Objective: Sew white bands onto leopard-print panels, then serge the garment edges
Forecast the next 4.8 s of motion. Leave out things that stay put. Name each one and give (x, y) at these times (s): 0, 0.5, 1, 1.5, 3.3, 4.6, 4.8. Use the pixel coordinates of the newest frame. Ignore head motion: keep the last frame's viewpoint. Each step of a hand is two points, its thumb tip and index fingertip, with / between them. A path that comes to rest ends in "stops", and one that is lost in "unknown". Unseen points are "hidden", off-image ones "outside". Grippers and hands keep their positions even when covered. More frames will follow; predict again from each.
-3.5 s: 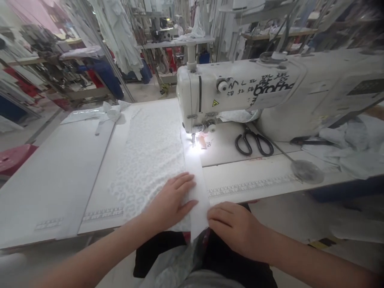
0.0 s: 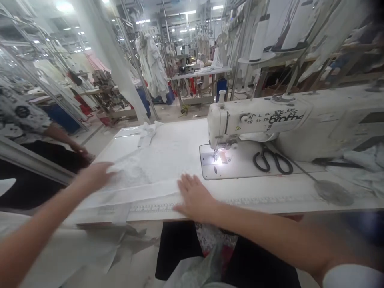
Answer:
leopard-print panel with white band: (141, 174) (147, 165) (157, 153) (160, 151) (146, 156) (172, 187) (171, 187)
black scissors: (271, 158) (271, 158) (271, 158) (271, 158) (273, 181) (272, 232) (255, 217)
left hand: (125, 167)/(117, 172) (206, 156)/(205, 149) (212, 155)/(213, 156) (213, 160)/(217, 158) (213, 154)/(207, 154) (232, 217)/(227, 213) (234, 219)/(228, 219)
right hand: (175, 206)/(179, 179) (222, 188)/(217, 173) (224, 174)/(219, 163) (223, 173)/(219, 160) (269, 187)/(278, 187) (254, 240)/(259, 236) (241, 225)/(245, 220)

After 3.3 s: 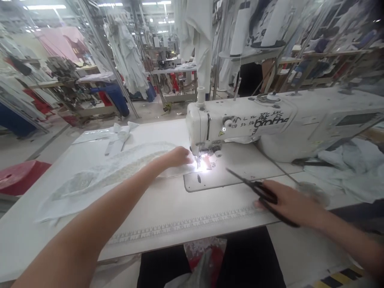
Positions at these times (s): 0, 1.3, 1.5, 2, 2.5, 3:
leopard-print panel with white band: (108, 174) (139, 221) (138, 221) (136, 220) (138, 221) (133, 216)
black scissors: (259, 190) (263, 256) (244, 243) (252, 262) (248, 267) (259, 181)
left hand: (195, 163)/(189, 163) (219, 250)/(213, 242) (221, 252)/(214, 249) (214, 249)/(204, 247) (220, 261)/(206, 264) (184, 230)/(191, 218)
right hand: (256, 198)/(265, 197) (246, 273)/(250, 265) (230, 259)/(235, 251) outside/(264, 278) outside (261, 194)/(265, 184)

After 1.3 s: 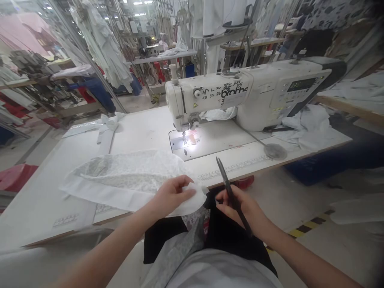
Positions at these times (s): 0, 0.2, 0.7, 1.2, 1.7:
black scissors: (231, 194) (216, 186) (223, 200) (221, 205) (232, 147)
left hand: (196, 191)/(194, 190) (199, 193)/(195, 195) (192, 191)/(187, 194) (198, 199)/(189, 204) (171, 185)/(177, 177)
right hand: (217, 205)/(222, 201) (205, 195)/(208, 190) (224, 217)/(230, 206) (222, 220)/(235, 212) (233, 156)/(236, 149)

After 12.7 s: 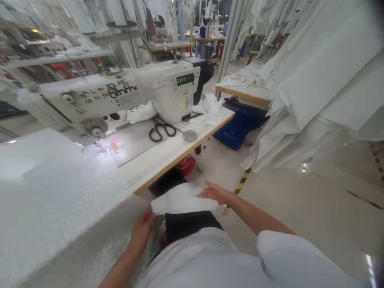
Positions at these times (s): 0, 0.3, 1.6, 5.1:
leopard-print panel: (57, 196) (57, 196) (57, 196) (68, 223)
white fabric band: (183, 200) (188, 197) (102, 223) (118, 193)
white fabric band: (195, 205) (194, 203) (180, 204) (180, 204)
left hand: (154, 210)/(153, 207) (178, 196)/(175, 189) (65, 204)/(70, 193) (107, 178)/(108, 169)
right hand: (205, 179)/(199, 198) (200, 198)/(202, 198) (130, 255)/(131, 253) unknown

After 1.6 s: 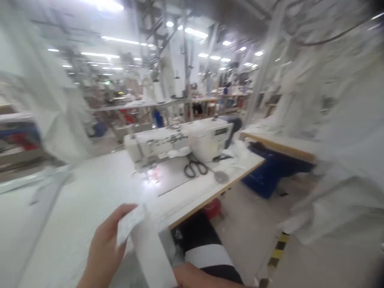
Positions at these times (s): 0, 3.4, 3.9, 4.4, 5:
leopard-print panel: (105, 200) (105, 241) (107, 257) (103, 226) (103, 235)
white fabric band: (150, 250) (157, 221) (156, 217) (156, 214) (154, 216)
left hand: (136, 221)/(137, 212) (151, 203)/(152, 195) (147, 188)/(147, 182) (150, 204)/(149, 193) (151, 216)/(155, 204)

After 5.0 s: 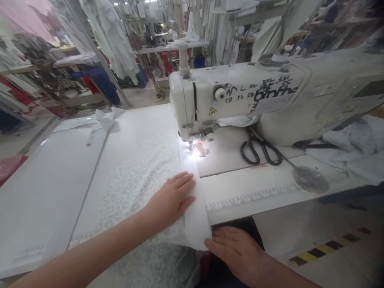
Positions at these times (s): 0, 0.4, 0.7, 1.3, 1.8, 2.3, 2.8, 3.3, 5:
leopard-print panel: (141, 188) (140, 184) (144, 169) (142, 177) (150, 190) (149, 187) (149, 190) (142, 174) (145, 145)
white fabric band: (196, 200) (195, 197) (192, 186) (194, 181) (200, 195) (200, 193) (200, 193) (193, 186) (177, 141)
left hand: (192, 198)/(197, 183) (191, 189)/(194, 173) (187, 166)/(190, 155) (190, 239)/(208, 212) (199, 266)/(212, 260) (204, 269)/(216, 261) (203, 271)/(216, 267) (188, 200)/(192, 183) unknown
right hand: (218, 252)/(204, 248) (207, 219)/(201, 228) (200, 186)/(197, 195) (230, 244)/(216, 237) (217, 262)/(218, 268) (219, 265)/(220, 278) (226, 266)/(218, 267) (212, 224)/(209, 232) (206, 153)/(201, 148)

